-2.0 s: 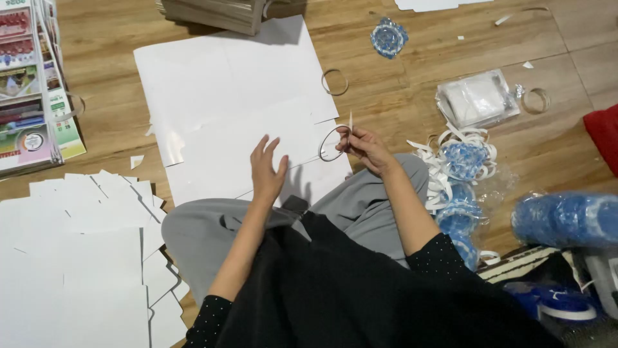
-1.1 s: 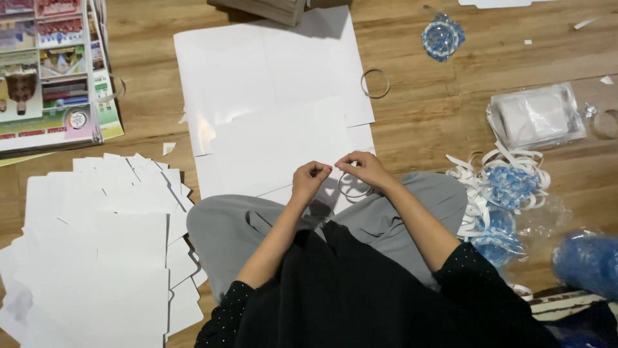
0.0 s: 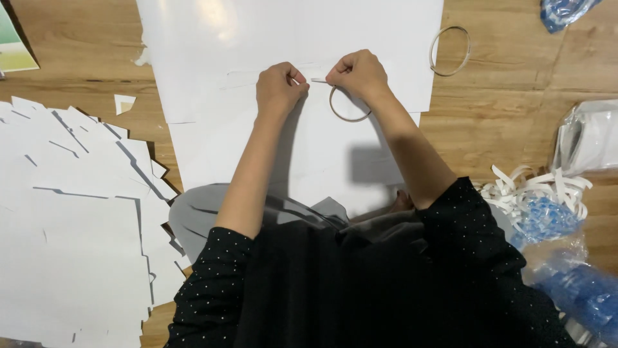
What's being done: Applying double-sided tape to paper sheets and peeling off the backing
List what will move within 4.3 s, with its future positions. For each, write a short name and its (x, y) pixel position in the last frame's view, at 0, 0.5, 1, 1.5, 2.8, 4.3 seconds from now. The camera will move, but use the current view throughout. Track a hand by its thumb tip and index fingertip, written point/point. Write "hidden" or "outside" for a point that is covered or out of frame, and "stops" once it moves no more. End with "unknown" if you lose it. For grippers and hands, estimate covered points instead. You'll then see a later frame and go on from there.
thin roll of double-sided tape: (351, 101) (350, 99) (351, 98) (413, 89) (409, 91) (391, 198)
left hand: (302, 89)/(301, 86) (304, 89)/(301, 86) (308, 84)/(299, 86) (307, 84)/(300, 83) (308, 85)/(302, 85) (289, 122)/(245, 93)
right hand: (333, 80)/(336, 84) (333, 80)/(334, 82) (336, 79)/(336, 82) (391, 75)/(394, 73) (393, 67)/(393, 68) (383, 162)/(400, 142)

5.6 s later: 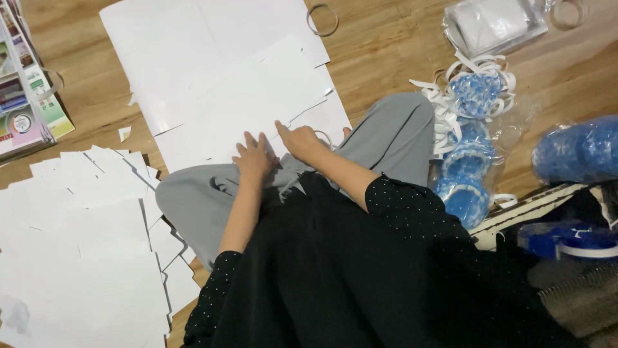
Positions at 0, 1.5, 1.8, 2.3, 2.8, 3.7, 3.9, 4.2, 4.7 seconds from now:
thin roll of double-sided tape: (320, 143) (314, 86) (317, 80) (334, 113) (355, 100) (324, 132) (327, 134) (330, 134) (284, 139)
white die-cut paper sheet: (251, 101) (251, 101) (251, 101) (249, 102) (258, 71) (91, 316) (71, 277) stops
left hand: (273, 157)/(262, 135) (240, 144)/(227, 116) (234, 135)/(227, 116) (246, 149)/(221, 125) (214, 125)/(204, 121) (73, 330)/outside (28, 283)/outside (133, 237)/(99, 249) (89, 196)/(80, 188)
right hand: (296, 141)/(280, 125) (279, 80)/(272, 53) (297, 58)/(297, 41) (318, 95)/(322, 87) (346, 73)/(348, 64) (312, 110)/(310, 107) (312, 115)/(311, 112) (317, 121)/(320, 114) (290, 110)/(280, 116)

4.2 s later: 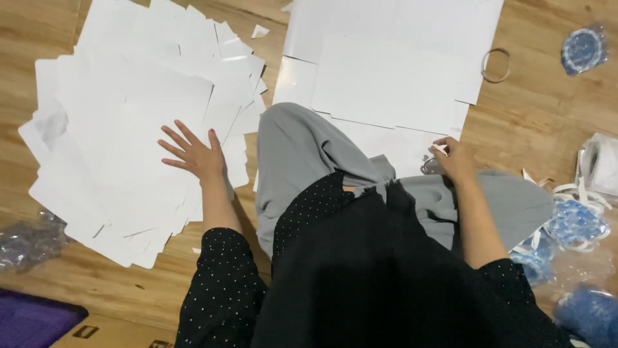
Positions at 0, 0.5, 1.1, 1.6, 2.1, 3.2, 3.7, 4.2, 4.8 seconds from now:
thin roll of double-sided tape: (434, 166) (437, 157) (517, 170) (454, 161) (418, 157) (413, 150) (414, 148) (440, 140) (460, 154)
left hand: (211, 132)/(176, 123) (246, 84)/(243, 71) (524, 169)/(521, 160) (453, 135)/(447, 132) (388, 129)/(389, 126) (388, 128)/(388, 122) (393, 126)/(390, 121) stops
right hand: (433, 148)/(437, 143) (471, 140)/(445, 134) (490, 167)/(495, 154) (452, 139)/(453, 137) (410, 134)/(411, 134) (404, 129)/(403, 130) (405, 128)/(405, 129) (424, 127)/(428, 126) (446, 140)/(448, 137)

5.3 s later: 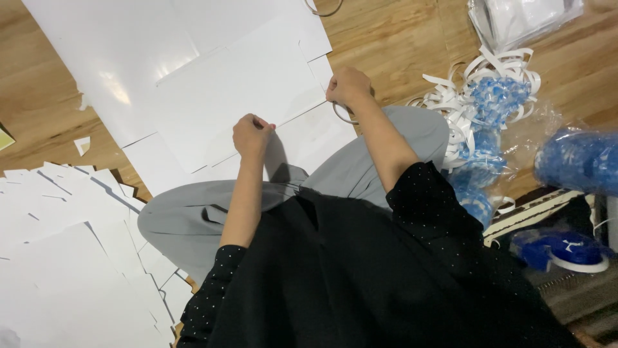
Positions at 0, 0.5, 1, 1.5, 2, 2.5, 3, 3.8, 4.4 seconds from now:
thin roll of double-sided tape: (349, 107) (350, 106) (361, 99) (358, 104) (342, 133) (304, 109) (270, 79) (264, 77) (263, 76)
left hand: (272, 128)/(265, 128) (270, 124)/(266, 123) (337, 130)/(324, 96) (292, 111)/(272, 81) (273, 164)/(242, 139) (239, 106)/(234, 102) (228, 72)/(224, 73) (225, 68)/(221, 70) (230, 64)/(220, 72)
right hand: (332, 95)/(331, 95) (334, 91)/(332, 92) (325, 93)/(330, 90) (342, 81)/(352, 61) (320, 126)/(319, 92) (278, 86)/(281, 90) (238, 57)/(247, 67) (241, 61)/(243, 69) (244, 60)/(245, 61)

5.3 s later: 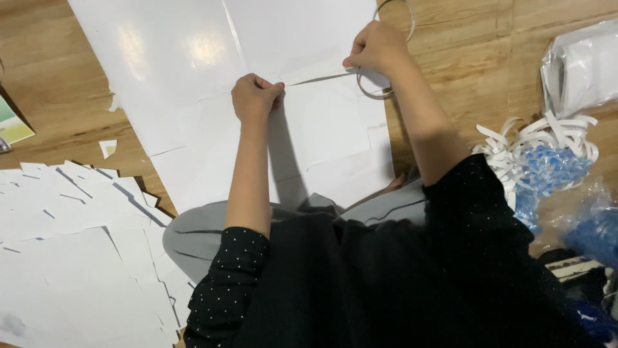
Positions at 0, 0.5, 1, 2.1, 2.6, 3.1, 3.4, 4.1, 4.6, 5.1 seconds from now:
thin roll of double-sided tape: (376, 79) (385, 84) (382, 85) (376, 87) (370, 83) (401, 65) (390, 160) (372, 181) (360, 209) (347, 224)
white die-cut paper sheet: (279, 132) (279, 132) (279, 132) (279, 132) (279, 132) (279, 132) (279, 132) (258, 143) (250, 157) (259, 182)
left hand: (280, 88)/(267, 91) (281, 87)/(268, 92) (282, 88)/(269, 92) (280, 86)/(269, 92) (337, 92)/(326, 57) (366, 99)/(348, 55) (355, 154)/(345, 100) (310, 171)/(299, 149) (288, 173)/(285, 163) (295, 217)/(322, 205)
right hand: (345, 65)/(357, 63) (349, 65)/(354, 65) (356, 68)/(357, 64) (359, 65)/(362, 66) (360, 56)/(356, 60) (360, 48)/(360, 48) (363, 121)/(381, 108) (341, 160)/(349, 157) (329, 176)/(336, 172) (322, 200)/(330, 199)

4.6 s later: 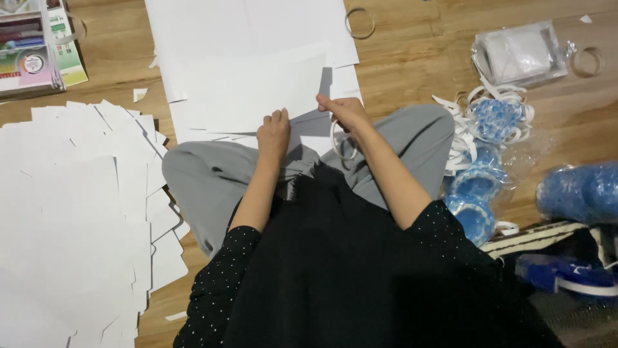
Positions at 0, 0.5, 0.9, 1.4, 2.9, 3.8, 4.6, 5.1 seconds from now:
thin roll of double-sided tape: (344, 139) (332, 150) (355, 172) (320, 130) (323, 130) (322, 132) (365, 118) (369, 121)
white die-cut paper sheet: (256, 90) (261, 100) (285, 100) (51, 148) (76, 220) stops
left hand: (285, 119)/(283, 110) (288, 134)/(312, 141) (248, 115)/(251, 112) (11, 198)/(22, 199) (291, 125)/(288, 122) stops
right hand: (316, 97)/(323, 107) (311, 120)/(318, 123) (334, 135)/(341, 144) (310, 105)/(309, 101) (304, 120)/(306, 121) (305, 120)/(309, 122) (347, 108)/(350, 107) (355, 112)/(354, 110)

